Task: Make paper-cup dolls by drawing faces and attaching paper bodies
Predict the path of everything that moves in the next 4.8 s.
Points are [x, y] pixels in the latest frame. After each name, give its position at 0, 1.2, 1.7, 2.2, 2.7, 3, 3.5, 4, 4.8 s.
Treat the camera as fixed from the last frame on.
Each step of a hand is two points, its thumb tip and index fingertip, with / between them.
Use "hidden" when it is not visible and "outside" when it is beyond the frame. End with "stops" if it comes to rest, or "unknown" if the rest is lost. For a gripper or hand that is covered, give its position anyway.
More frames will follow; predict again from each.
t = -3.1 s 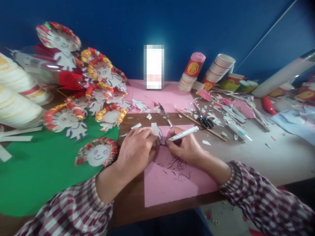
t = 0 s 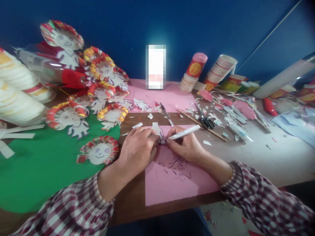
white marker pen: [184, 133] [206, 125] [184, 132] [183, 138] stops
left hand: [154, 143]/[159, 141] [151, 139]/[156, 132] stops
right hand: [167, 141]/[169, 141] [190, 127]/[189, 124] [170, 134]/[171, 134] [168, 138]/[169, 140] stops

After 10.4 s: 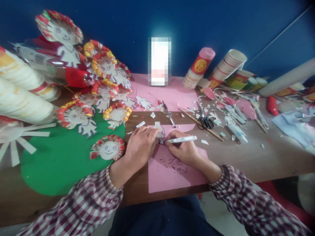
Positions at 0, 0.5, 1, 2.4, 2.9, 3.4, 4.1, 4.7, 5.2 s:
white marker pen: [181, 140] [180, 140] [183, 137] [178, 140] [190, 132] [204, 124] [205, 123] [207, 125] [207, 125]
white paper doll body cutout: [160, 132] [160, 133] [160, 133] [159, 133] [159, 133] [159, 133] [158, 132] [154, 129] [154, 128]
left hand: [156, 137]/[160, 133] [156, 137]/[159, 134] [155, 138]/[160, 133] [155, 137]/[160, 134] [150, 138]/[158, 132] [154, 137]/[158, 132] [156, 124]/[156, 121] [158, 122]/[155, 116] [157, 123]/[154, 117]
right hand: [167, 142]/[168, 143] [166, 143]/[167, 143] [168, 141]/[169, 142] [164, 144]/[164, 143] [178, 131]/[179, 133] [193, 120]/[191, 123] [195, 120]/[191, 123] [195, 124]/[192, 127] [195, 124]/[192, 128]

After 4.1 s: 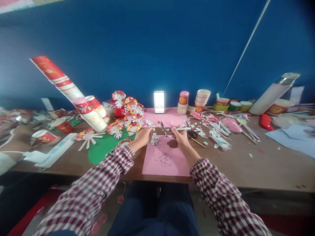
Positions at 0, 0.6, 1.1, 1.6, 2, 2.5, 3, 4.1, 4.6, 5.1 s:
white paper doll body cutout: [155, 138] [154, 138] [155, 138] [155, 138] [155, 139] [155, 141] [155, 141] [154, 141] [156, 146] [156, 146]
left hand: [153, 133]/[154, 132] [156, 133]/[155, 130] [156, 134]/[155, 131] [156, 134]/[155, 131] [155, 135]/[154, 133] [152, 137]/[156, 132] [153, 140]/[156, 135] [148, 141]/[153, 140] [152, 146]/[157, 146] [153, 140]/[156, 139]

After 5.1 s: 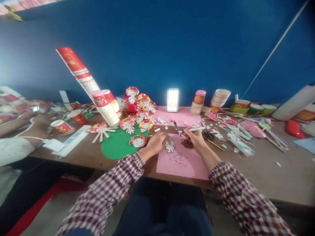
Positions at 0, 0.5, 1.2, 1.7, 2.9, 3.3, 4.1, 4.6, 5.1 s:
white marker pen: [193, 130] [193, 130] [189, 130] [189, 130] [185, 140] [185, 141] [182, 143] stops
left hand: [167, 139]/[170, 138] [170, 133]/[173, 133] [171, 136]/[172, 136] [170, 135]/[173, 135] [171, 141]/[173, 141] [172, 143]/[173, 141] stops
right hand: [184, 129]/[185, 132] [183, 129]/[185, 131] [181, 129]/[183, 132] [180, 130]/[183, 131] [176, 144]/[177, 145] [175, 145]/[176, 146] [172, 146]/[172, 145] stops

